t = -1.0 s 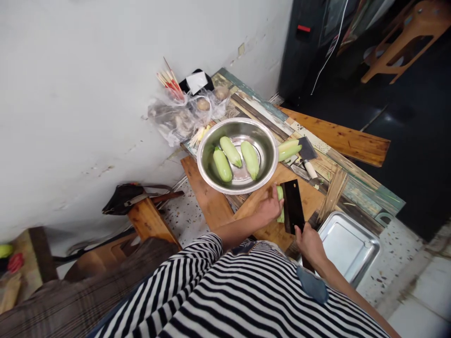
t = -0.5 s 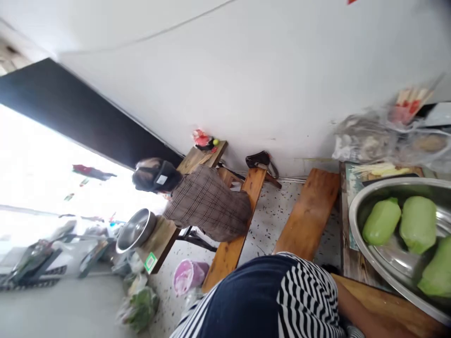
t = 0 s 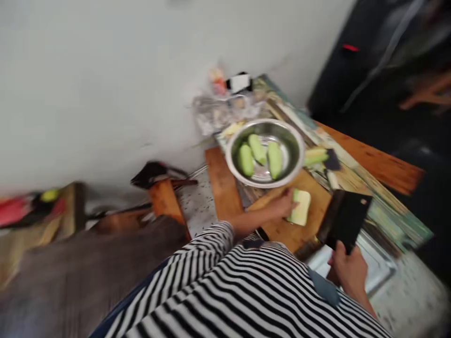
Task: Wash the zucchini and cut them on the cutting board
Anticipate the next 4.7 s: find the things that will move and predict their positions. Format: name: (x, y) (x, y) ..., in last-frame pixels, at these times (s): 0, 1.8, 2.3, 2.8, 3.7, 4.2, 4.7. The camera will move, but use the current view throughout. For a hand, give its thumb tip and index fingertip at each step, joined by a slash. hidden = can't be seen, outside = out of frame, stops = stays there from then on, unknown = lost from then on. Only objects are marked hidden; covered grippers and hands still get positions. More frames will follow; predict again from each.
black cleaver: (345, 221) hidden hidden (350, 264) (325, 243) (327, 240) (330, 237)
trimmed pale green zucchini: (300, 207) (323, 175) (319, 177) stops
large pale green zucchini: (275, 160) (275, 160) (279, 164) (299, 148) (287, 213) (289, 214) (286, 217)
left hand: (303, 207)/(296, 195) (316, 175)/(316, 161) (291, 162)/(278, 146) (300, 163)/(299, 141) (290, 222)/(306, 212) (292, 225)/(307, 213) (293, 209)/(291, 210)

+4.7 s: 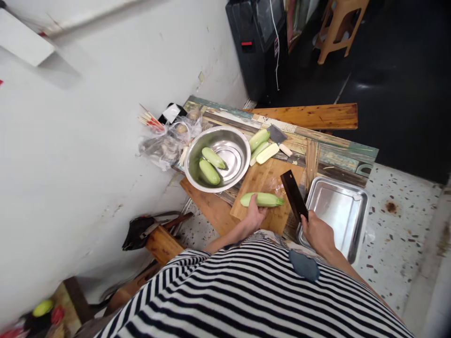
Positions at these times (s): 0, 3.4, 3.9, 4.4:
black cleaver: (294, 196) (282, 192) (278, 191) (296, 185)
large pale green zucchini: (261, 200) (270, 193) (272, 193) (275, 193)
left hand: (258, 191)/(260, 192) (273, 194)/(263, 180) unknown
right hand: (302, 217)/(306, 219) (292, 211)/(297, 211) (284, 208)/(288, 209) (302, 207)/(305, 207)

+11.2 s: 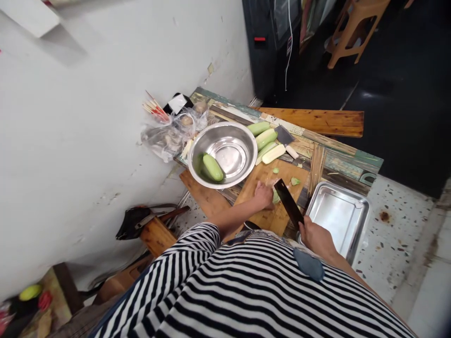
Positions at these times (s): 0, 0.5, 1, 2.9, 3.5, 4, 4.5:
black cleaver: (288, 204) (285, 204) (288, 196) (314, 194) (294, 191) (283, 187) (285, 190)
slender pale green zucchini: (272, 194) (269, 194) (261, 201) (256, 176) stops
zucchini end scraps: (288, 178) (288, 178) (288, 178) (283, 189) (283, 182) (274, 179) (279, 181)
left hand: (273, 209)/(269, 198) (274, 206)/(267, 193) (255, 197)/(258, 203) (278, 190)/(276, 189) (290, 181)/(285, 168) (279, 178)/(274, 165) (287, 181)/(285, 171)
right hand: (299, 224)/(302, 225) (294, 222)/(296, 223) (296, 217)/(299, 217) (314, 209)/(313, 212) (293, 204)/(294, 208) (280, 199)/(279, 203) (285, 206)/(284, 206)

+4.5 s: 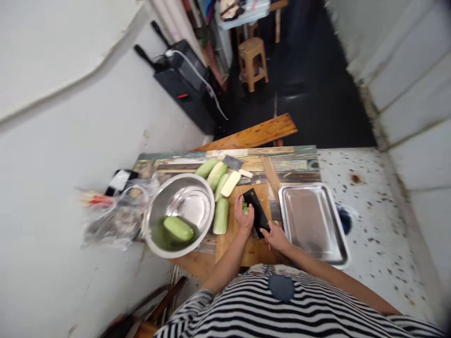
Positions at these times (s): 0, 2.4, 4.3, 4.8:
black cleaver: (256, 212) (302, 217) (253, 219) (255, 215)
slender pale green zucchini: (221, 216) (239, 216) (242, 226) (240, 227)
left hand: (252, 204)/(246, 195) (244, 220)/(238, 209) (245, 220)/(234, 215) (244, 220)/(234, 215)
right hand: (263, 229)/(263, 229) (310, 238)/(321, 246) (270, 233)/(275, 233) unknown

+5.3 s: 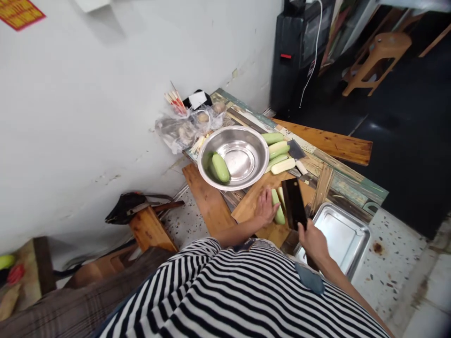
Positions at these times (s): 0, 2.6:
black cleaver: (294, 204) (325, 221)
slender pale green zucchini: (279, 206) (289, 174)
plump green zucchini: (221, 168) (252, 158)
left hand: (278, 203)/(270, 189) (254, 169)/(246, 153)
right hand: (299, 224)/(302, 225) (321, 240)/(325, 248)

